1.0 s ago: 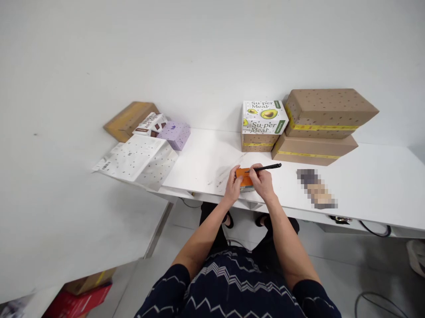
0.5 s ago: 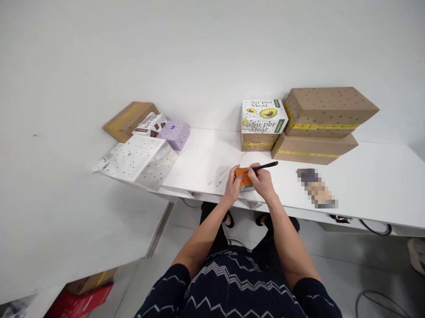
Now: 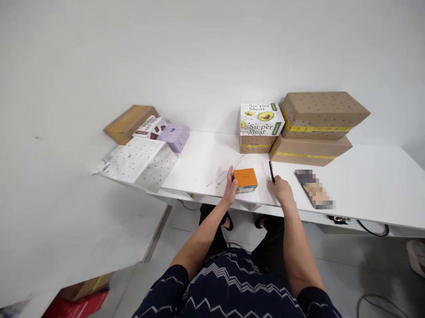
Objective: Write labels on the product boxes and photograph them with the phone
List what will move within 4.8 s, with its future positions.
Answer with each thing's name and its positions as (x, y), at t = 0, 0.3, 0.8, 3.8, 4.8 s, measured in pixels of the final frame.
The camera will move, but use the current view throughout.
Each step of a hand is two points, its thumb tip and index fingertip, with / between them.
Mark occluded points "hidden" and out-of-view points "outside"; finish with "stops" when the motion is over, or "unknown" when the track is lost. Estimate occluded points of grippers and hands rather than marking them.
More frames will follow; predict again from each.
small orange box: (245, 179) (245, 179) (245, 179) (214, 164) (159, 124)
left hand: (235, 179)/(232, 166) (243, 188)/(233, 167) (249, 190)/(234, 167) (217, 176)/(203, 161) unknown
right hand: (269, 180)/(271, 182) (294, 183)/(306, 179) (299, 193)/(316, 188) (302, 192)/(312, 185) (286, 185)/(286, 183)

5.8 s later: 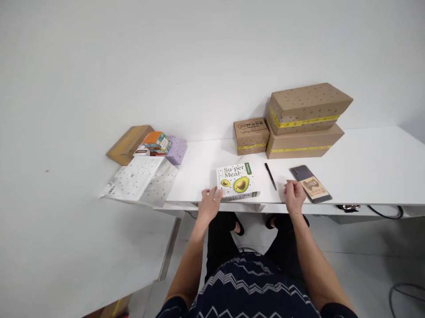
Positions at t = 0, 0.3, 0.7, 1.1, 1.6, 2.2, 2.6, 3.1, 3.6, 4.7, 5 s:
black pen: (270, 176) (270, 176) (270, 176) (270, 176) (270, 176) (270, 176) (270, 176) (270, 176) (270, 176) (295, 166) (268, 165)
white Super Meal avocado box: (237, 181) (238, 180) (242, 172) (244, 178) (245, 175) (244, 180) (245, 179) (245, 179) (243, 180) (251, 181) (247, 180)
left hand: (220, 191)/(218, 187) (217, 185)/(222, 188) (230, 187)/(226, 176) (217, 184)/(221, 180) (229, 186)/(226, 175) (226, 188)/(226, 186) (228, 192)/(228, 183) (229, 194)/(228, 188) unknown
right hand: (289, 182)/(286, 183) (265, 186)/(261, 185) (260, 187)/(261, 176) (269, 189)/(264, 182) (263, 185)/(263, 174) (267, 199)/(263, 185) (266, 190)/(265, 184) (264, 195)/(265, 185) (252, 202)/(248, 198) (276, 165)/(278, 166) (254, 166)/(253, 165)

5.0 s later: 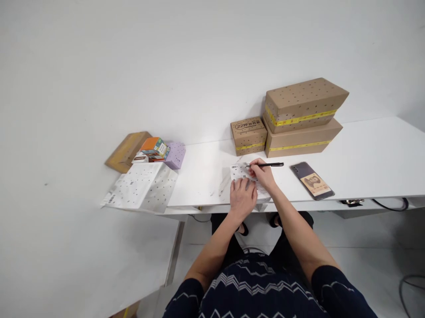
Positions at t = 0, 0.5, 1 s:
black pen: (267, 164) (260, 165) (257, 165)

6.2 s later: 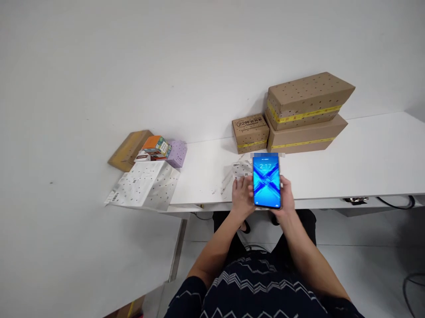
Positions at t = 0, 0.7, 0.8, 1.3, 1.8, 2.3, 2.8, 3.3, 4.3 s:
gray smartphone: (266, 181) (314, 172) (313, 172) (320, 178) stops
white Super Meal avocado box: (244, 174) (234, 172) (226, 169) (193, 147) stops
small printed cardboard box: (250, 133) (250, 133) (250, 133) (250, 133) (252, 131) (256, 155) (254, 171) (254, 170) (250, 170)
left hand: (260, 191)/(256, 178) (252, 189)/(240, 175) (241, 183)/(231, 170) (199, 153)/(199, 147) (242, 124)/(238, 129) (233, 169)/(235, 161) (231, 176)/(230, 172) (234, 179)/(234, 170) (228, 177)/(224, 169)
right hand: (278, 174)/(257, 172) (307, 177)/(313, 170) (304, 175)/(312, 169) (291, 177)/(288, 179) (293, 177)/(290, 183) (285, 173)/(277, 167) (276, 184)/(272, 178) (270, 179)/(270, 170) (268, 193)/(269, 177)

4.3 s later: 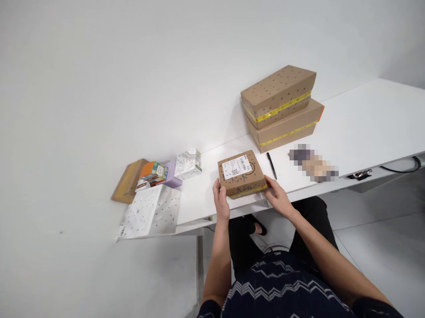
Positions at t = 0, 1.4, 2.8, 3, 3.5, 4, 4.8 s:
black pen: (272, 165) (272, 165) (274, 163) (292, 153) (256, 156) (253, 159) (267, 153)
left hand: (222, 186)/(218, 179) (215, 195)/(221, 192) (240, 198)/(246, 192) (251, 194)/(256, 184) (253, 191)/(254, 180) stops
right hand: (266, 191)/(263, 175) (266, 180)/(259, 176) (272, 170)/(275, 173) (279, 159)/(282, 160) (245, 165)/(246, 166) (243, 166)/(244, 167) (250, 159)/(251, 162)

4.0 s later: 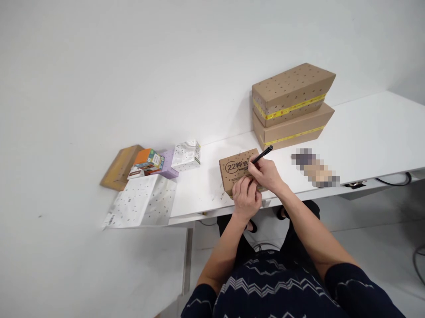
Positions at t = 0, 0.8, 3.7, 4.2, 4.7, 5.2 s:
black pen: (260, 157) (276, 153) (277, 172) stops
gray smartphone: (315, 168) (315, 168) (247, 189) (247, 189) (280, 181) (310, 167)
small printed cardboard box: (242, 170) (243, 171) hidden (246, 165) (241, 171) (232, 174)
right hand: (249, 164)/(249, 165) (258, 157)/(258, 160) (256, 179)/(233, 178) (256, 177)/(233, 177) (291, 172)/(263, 170) (304, 172)/(314, 160)

